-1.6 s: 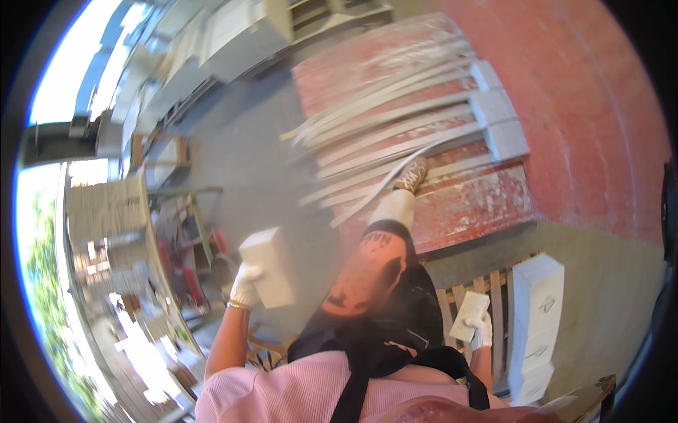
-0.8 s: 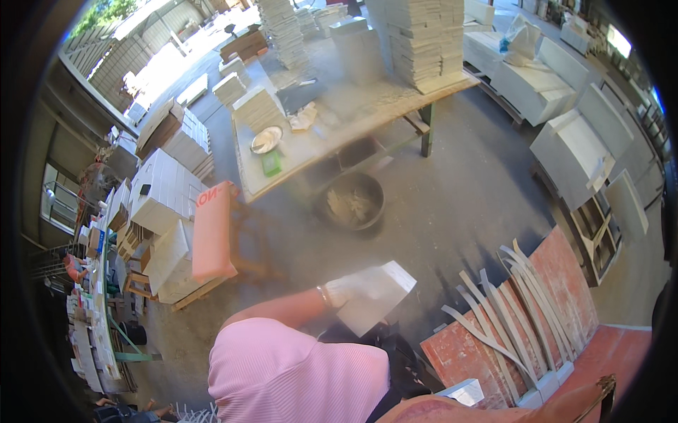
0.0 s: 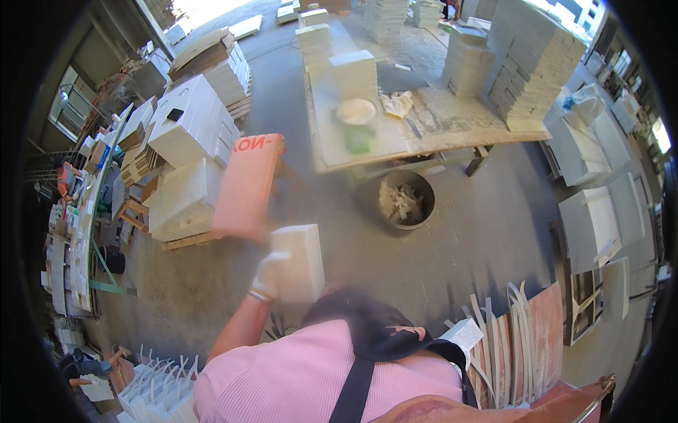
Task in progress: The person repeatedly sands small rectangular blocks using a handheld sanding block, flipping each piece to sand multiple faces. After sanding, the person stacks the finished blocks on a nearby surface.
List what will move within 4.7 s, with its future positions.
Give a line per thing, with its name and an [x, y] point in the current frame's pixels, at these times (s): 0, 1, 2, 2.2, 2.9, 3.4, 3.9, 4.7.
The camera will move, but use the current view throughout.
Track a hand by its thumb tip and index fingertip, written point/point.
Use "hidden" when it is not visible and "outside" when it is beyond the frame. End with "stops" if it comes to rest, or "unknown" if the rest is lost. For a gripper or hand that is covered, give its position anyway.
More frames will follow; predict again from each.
stack of white marble tiles: [298, 263] [276, 114] [368, 90] [367, 89] [359, 85] [339, 48] hidden hidden
stack of white marble tiles: [462, 337] [430, 270] [367, 253] [372, 221] [385, 151] [381, 22] [345, 41] [352, 62]
left hand: [281, 258]/[296, 248] [272, 101]/[279, 104] [369, 80]/[375, 85] [369, 78]/[374, 86] [362, 74]/[369, 79] [340, 14]/[362, 27] [332, 46]/[340, 52] [329, 67]/[327, 72]
right hand: [458, 345]/[453, 333] [432, 284]/[425, 275] [356, 251]/[375, 255] [353, 220]/[378, 228] [370, 147]/[397, 159] [374, 24]/[399, 23] [353, 38]/[350, 47] [361, 54]/[350, 73]

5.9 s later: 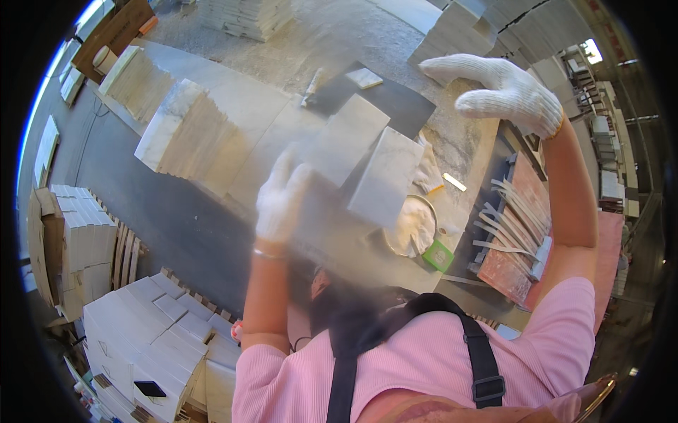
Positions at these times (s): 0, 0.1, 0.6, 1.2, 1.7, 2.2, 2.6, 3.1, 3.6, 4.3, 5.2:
left hand: [304, 170]/[290, 151] [277, 179]/[268, 158] [442, 301]/[437, 277] [494, 328]/[492, 313] [524, 289]/[523, 275] [544, 278]/[546, 263] [557, 264]/[561, 248] [551, 254]/[555, 249] [538, 253]/[543, 254] [534, 253]/[538, 256] [532, 250]/[535, 255]
right hand: [461, 110]/[434, 72] [522, 155]/[493, 109] [531, 334]/[521, 312] [496, 368]/[491, 354] [460, 358]/[451, 359] [478, 340]/[472, 342] [529, 318]/[528, 319] [528, 306]/[528, 308] [531, 273]/[534, 274] [530, 270]/[534, 270] [532, 271]/[534, 269]

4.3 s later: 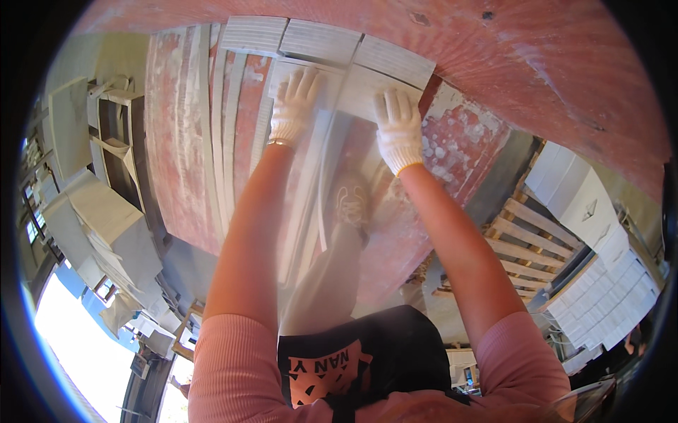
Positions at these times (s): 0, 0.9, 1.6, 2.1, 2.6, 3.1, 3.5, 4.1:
stack of white marble tiles: [305, 85] [303, 90] [302, 89] [282, 277] [332, 414] [343, 421] [349, 418] [382, 406]
stack of white marble tiles: [377, 98] [371, 109] [373, 106] [458, 253] [488, 369] [436, 388] [367, 381] [346, 397]
left hand: [311, 99]/[320, 74] [306, 104]/[320, 68] [307, 100]/[319, 70] [298, 293]/[268, 256] [329, 418]/[323, 401] [341, 419]/[337, 412] [353, 417]/[347, 413] [386, 404]/[387, 403]
right hand: [382, 121]/[380, 95] [382, 117]/[375, 93] [377, 112]/[371, 84] [453, 256]/[466, 227] [490, 371]/[494, 346] [402, 381]/[396, 361] [360, 383]/[356, 367] [351, 401]/[348, 393]

